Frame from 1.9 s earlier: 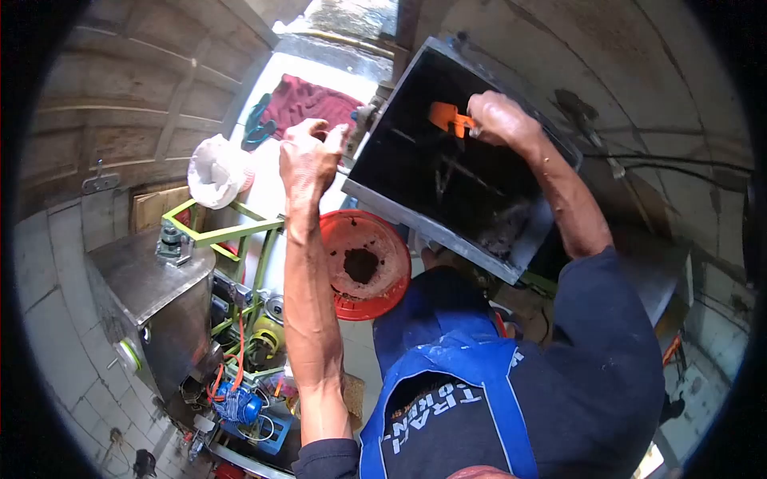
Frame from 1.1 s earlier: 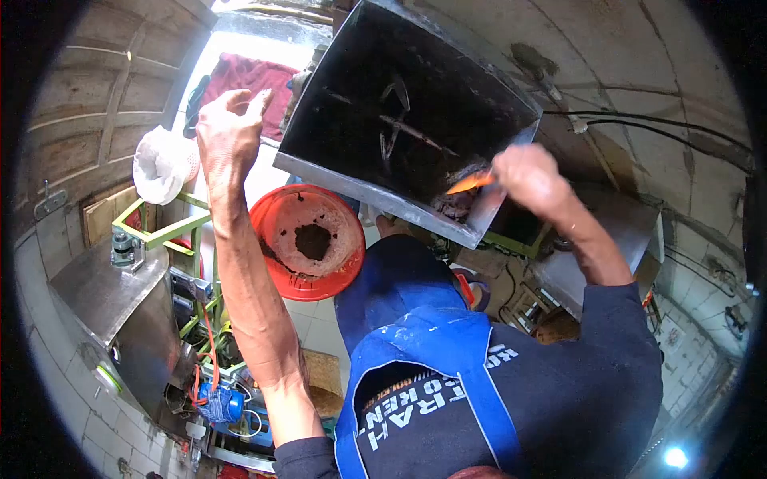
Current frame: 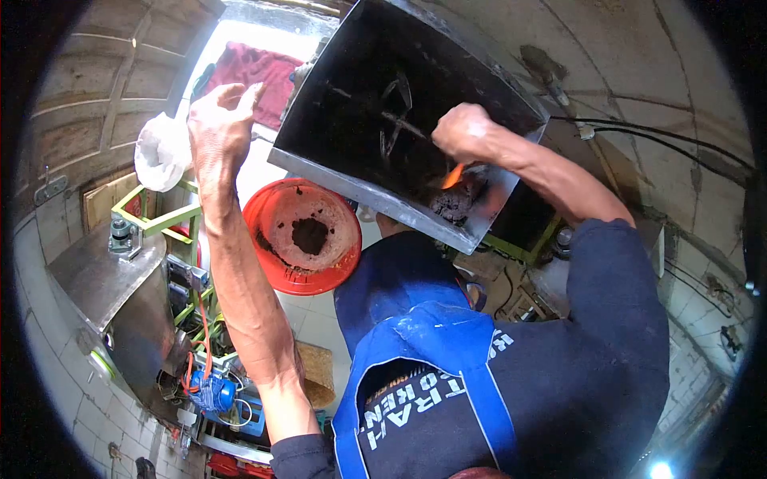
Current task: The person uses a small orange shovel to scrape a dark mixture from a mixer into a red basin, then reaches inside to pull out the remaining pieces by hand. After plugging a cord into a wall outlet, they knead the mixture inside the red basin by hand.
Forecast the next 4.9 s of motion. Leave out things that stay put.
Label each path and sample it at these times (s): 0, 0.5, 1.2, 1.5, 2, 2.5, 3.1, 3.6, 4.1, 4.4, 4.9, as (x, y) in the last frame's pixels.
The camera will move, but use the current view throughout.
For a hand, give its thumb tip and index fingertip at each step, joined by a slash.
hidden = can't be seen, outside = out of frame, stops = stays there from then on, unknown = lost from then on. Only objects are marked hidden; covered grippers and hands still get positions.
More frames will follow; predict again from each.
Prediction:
small orange plastic shovel: (454, 175) (421, 165) (460, 187) (480, 199) hidden hidden (458, 222) (476, 211) (489, 195) (496, 186) (501, 164)
right hand: (467, 154)/(458, 152) (433, 160)/(435, 156) (447, 200)/(450, 199) (507, 195)/(510, 193) (451, 192)/(455, 193) (458, 209)/(461, 207) (480, 218)/(483, 216) (494, 206)/(499, 202) (477, 201)/(479, 199) (511, 186)/(512, 179) (515, 151)/(521, 155)

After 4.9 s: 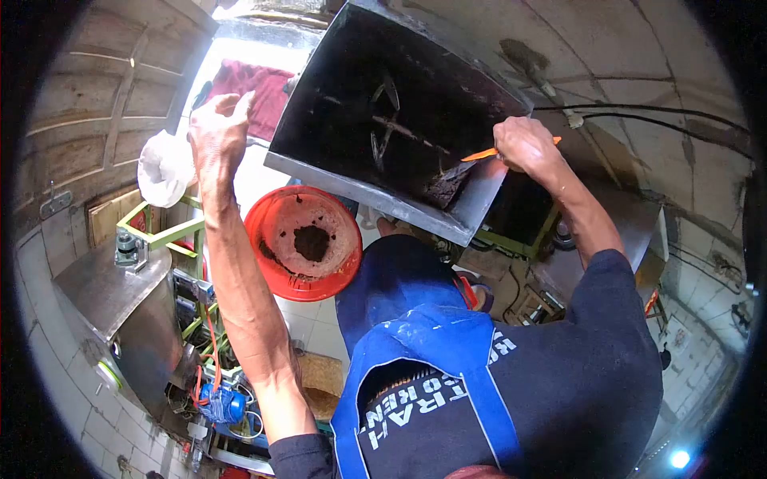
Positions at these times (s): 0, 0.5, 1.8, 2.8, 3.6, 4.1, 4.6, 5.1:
small orange plastic shovel: (488, 153) (432, 152) (407, 173) (387, 115) (400, 142) (382, 157) (392, 164) (401, 158)
right hand: (500, 139)/(507, 143) (442, 147)/(443, 145) (420, 180)/(424, 178) (395, 107)/(399, 106) (404, 140)/(408, 141) (397, 156)/(401, 153) (396, 158)/(398, 159) (416, 164)/(413, 161)

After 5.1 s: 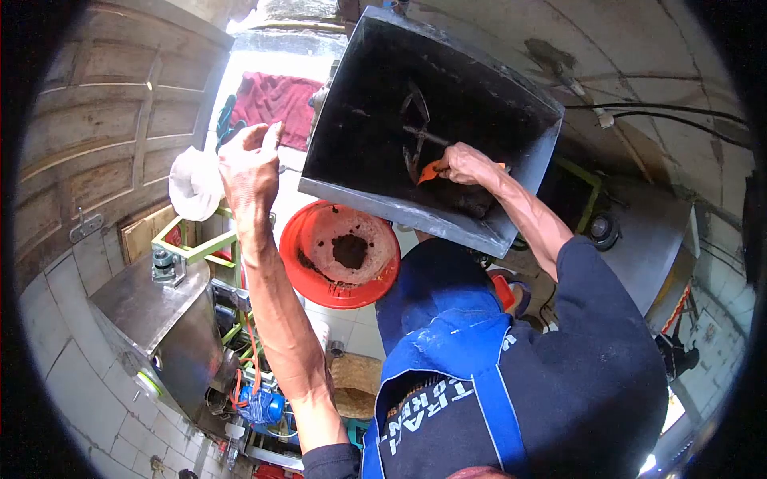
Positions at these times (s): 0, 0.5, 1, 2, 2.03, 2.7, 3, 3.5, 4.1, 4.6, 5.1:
small orange plastic shovel: (434, 169) (440, 175) (461, 131) (447, 84) (452, 91) (450, 85) (453, 91) (525, 129) (468, 122) (446, 120) (412, 119)
right hand: (450, 174)/(447, 171) (457, 168)/(456, 166) (465, 131)/(467, 129) (457, 90)/(459, 85) (461, 95)/(463, 90) (458, 96)/(466, 96) (467, 97)/(470, 94) (498, 117)/(503, 113) (484, 140)/(474, 129) (450, 129)/(459, 129) (432, 139)/(432, 139)

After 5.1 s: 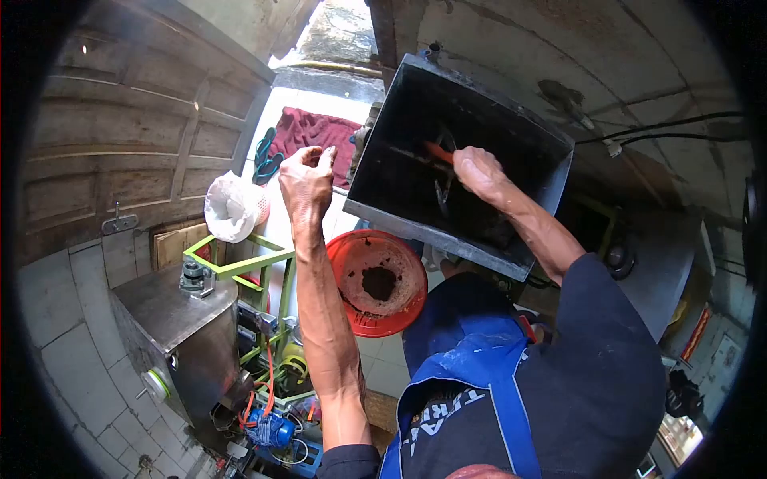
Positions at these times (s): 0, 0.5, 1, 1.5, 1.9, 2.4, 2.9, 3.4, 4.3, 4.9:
small orange plastic shovel: (443, 154) (450, 144) (458, 132) (478, 131) (489, 167) (455, 133) (447, 127) (446, 131) (483, 145) (467, 175)
right hand: (460, 172)/(460, 173) (401, 128)/(403, 127) (471, 128)/(472, 124) (498, 149)/(497, 148) (513, 180)/(501, 174) (470, 144)/(467, 144) (459, 134)/(455, 135) (462, 135)/(459, 139) (495, 145)/(503, 156) (483, 175)/(490, 187)

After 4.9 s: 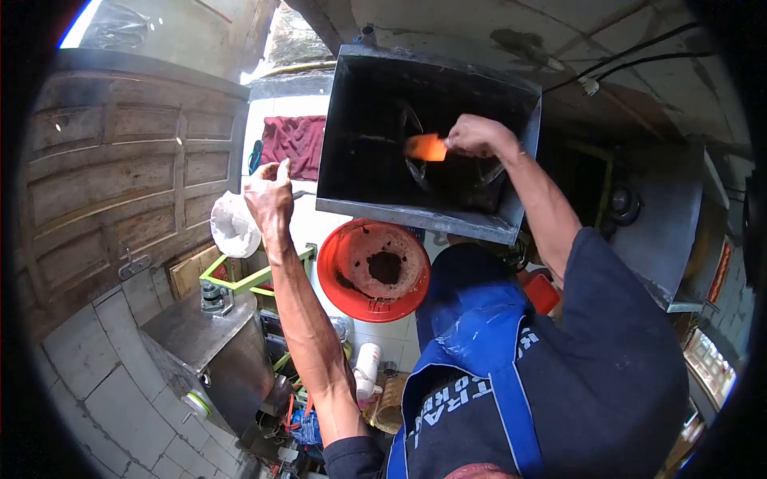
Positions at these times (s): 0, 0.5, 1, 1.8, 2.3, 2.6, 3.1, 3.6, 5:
small orange plastic shovel: (431, 147) (437, 175) (385, 144) (379, 157) (370, 151) (385, 150) (386, 149) (397, 146) (374, 70)
right hand: (447, 144)/(459, 154) (461, 165)/(460, 163) (396, 159)/(393, 155) (373, 165)/(374, 161) (359, 157)/(365, 156) (364, 164)/(372, 156) (359, 165)/(363, 161) (370, 153)/(372, 152) (401, 86)/(388, 69)

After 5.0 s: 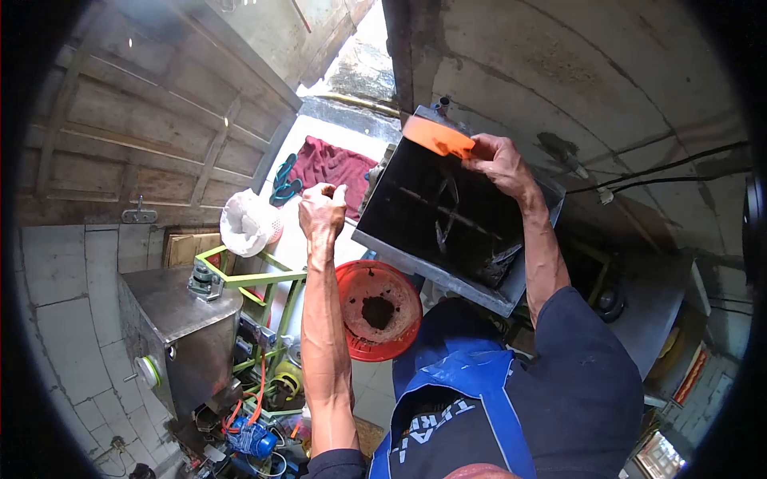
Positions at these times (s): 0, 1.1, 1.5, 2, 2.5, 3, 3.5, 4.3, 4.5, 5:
small orange plastic shovel: (448, 141) (502, 269) (499, 266) (494, 262) (487, 246) (500, 231) (474, 53) (463, 73) (463, 73) hidden
right hand: (465, 162)/(458, 145) (516, 269)/(518, 268) (487, 272)/(488, 273) (525, 270)/(524, 258) (504, 249)/(514, 249) (511, 243)/(530, 236) (465, 79)/(466, 73) (552, 163)/(555, 156) (619, 207)/(626, 200) (608, 192)/(603, 182)

